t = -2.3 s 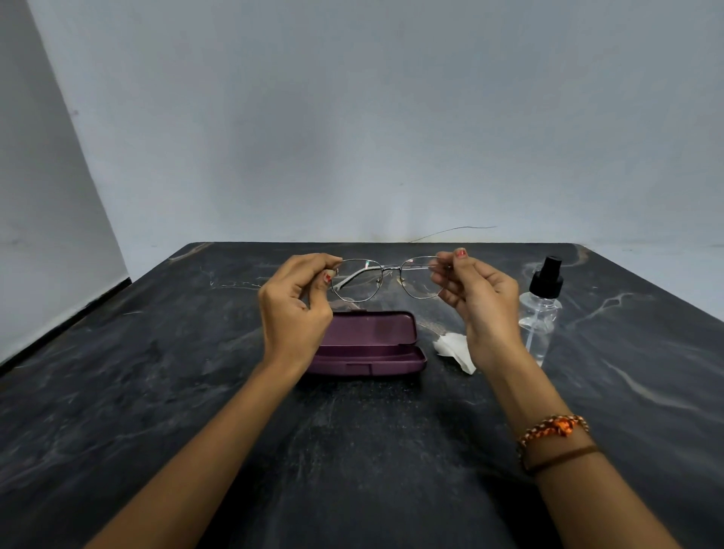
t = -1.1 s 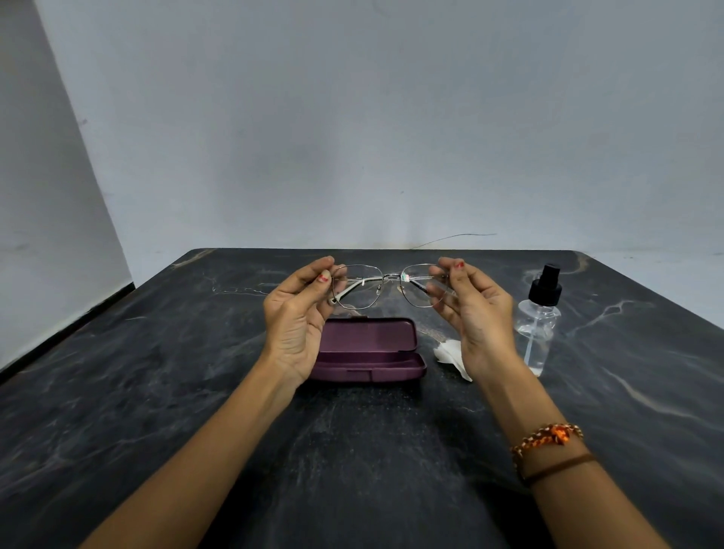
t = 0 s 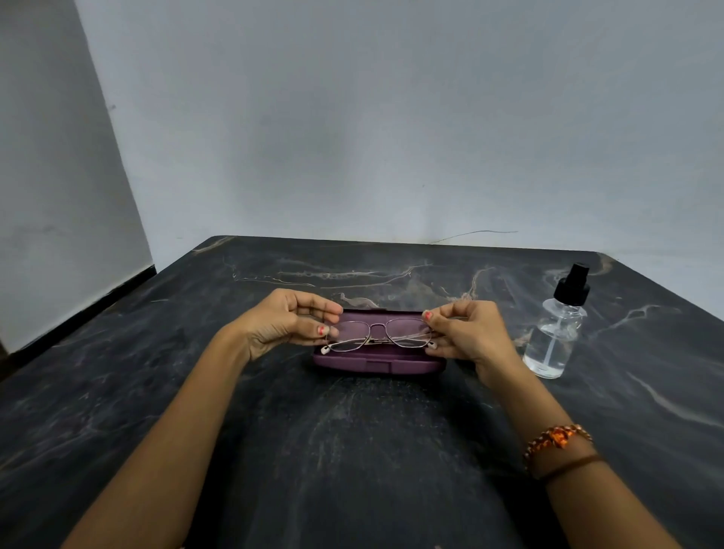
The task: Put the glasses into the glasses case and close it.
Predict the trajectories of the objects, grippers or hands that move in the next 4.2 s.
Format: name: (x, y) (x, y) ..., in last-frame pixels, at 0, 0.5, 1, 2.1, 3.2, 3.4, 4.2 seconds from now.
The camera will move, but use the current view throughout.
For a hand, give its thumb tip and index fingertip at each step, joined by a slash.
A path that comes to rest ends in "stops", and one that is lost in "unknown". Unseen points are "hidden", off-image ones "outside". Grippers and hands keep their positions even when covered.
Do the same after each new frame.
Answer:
wire-framed eyeglasses: (378, 336) (380, 340) (380, 349) (382, 299) (284, 363) (281, 364) (288, 374)
left hand: (327, 336)/(341, 315) (331, 338)/(349, 320) (333, 331)/(343, 311) (334, 277)/(346, 288) (268, 321)/(267, 337) (268, 326)/(268, 335) (347, 294)/(340, 300)
right hand: (420, 312)/(426, 322) (419, 321)/(421, 324) (421, 329)/(423, 322) (433, 290)/(436, 292) (314, 379)/(311, 359) (315, 378)/(316, 359) (466, 324)/(475, 322)

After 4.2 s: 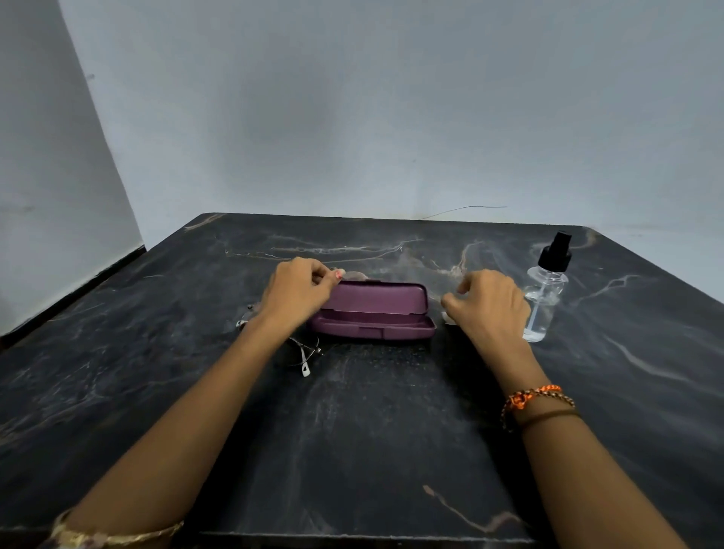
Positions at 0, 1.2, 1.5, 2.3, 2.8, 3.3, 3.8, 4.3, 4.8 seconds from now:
white cleaning cloth: (450, 315) (388, 252) (383, 253) (386, 267) (392, 261) (367, 298) (369, 316) (368, 322) (370, 327)
left hand: (340, 265)/(333, 272) (377, 257)/(386, 268) (375, 261)/(382, 269) (378, 266)/(385, 265) (346, 252)/(354, 255) (327, 283)/(329, 286) (325, 304)/(326, 306) (326, 314)/(328, 313) (328, 323)/(330, 309)
right hand: (455, 293)/(463, 292) (385, 278)/(391, 271) (375, 276)/(383, 266) (381, 272)/(386, 249) (427, 251)/(429, 250) (412, 279)/(413, 272) (418, 312)/(416, 315) (408, 326)/(417, 326) (407, 334)/(399, 324)

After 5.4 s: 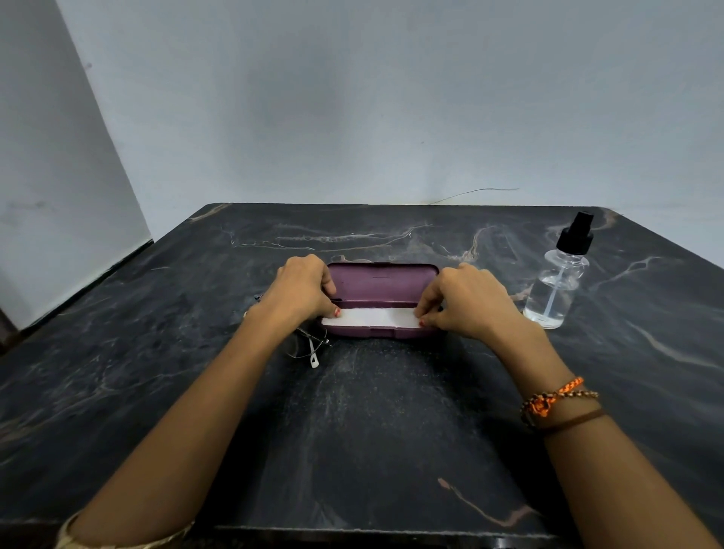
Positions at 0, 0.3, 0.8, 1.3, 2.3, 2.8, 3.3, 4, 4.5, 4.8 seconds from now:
wire-framed eyeglasses: (300, 338) (300, 338) (300, 338) (300, 338) (302, 279) (360, 273) (388, 298) (387, 310) stops
left hand: (342, 314)/(335, 297) (346, 311)/(336, 297) (329, 258)/(316, 268) (255, 278)/(252, 294) (268, 248)/(268, 262) (314, 267)/(314, 276) (341, 294)/(340, 298) (333, 320)/(338, 295) (336, 331)/(334, 284) (335, 328)/(335, 255)
right hand: (423, 311)/(411, 310) (427, 303)/(420, 304) (388, 272)/(390, 263) (323, 334)/(337, 332) (363, 286)/(369, 294) (419, 265)/(420, 279) (444, 291)/(443, 298) (439, 302)/(432, 300) (438, 271)/(442, 259) (403, 285)/(421, 252)

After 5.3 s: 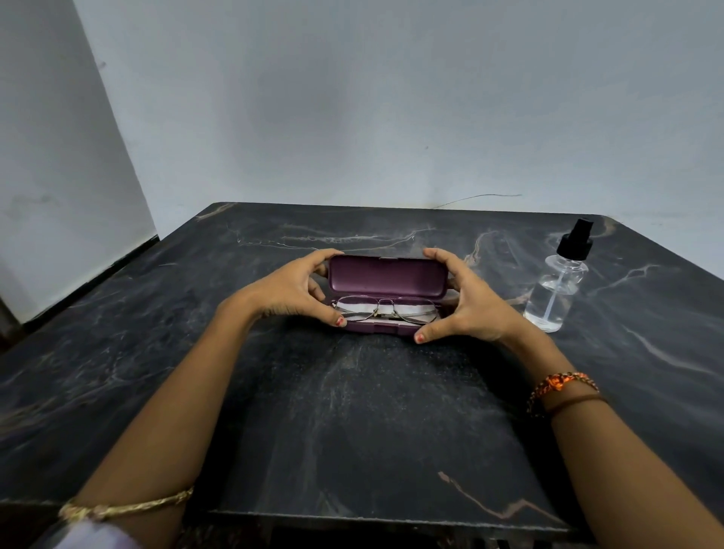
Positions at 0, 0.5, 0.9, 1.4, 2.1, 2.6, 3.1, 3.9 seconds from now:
left hand: (342, 322)/(349, 255) (351, 311)/(362, 272) (370, 320)/(376, 267) (368, 311)/(378, 267) (366, 306)/(377, 266) (365, 308)/(376, 266) (365, 317)/(348, 257) (379, 325)/(362, 279)
right hand: (410, 341)/(416, 254) (408, 319)/(402, 284) (400, 317)/(394, 269) (400, 311)/(393, 266) (398, 310)/(393, 264) (398, 310)/(395, 266) (402, 326)/(421, 253) (393, 332)/(404, 277)

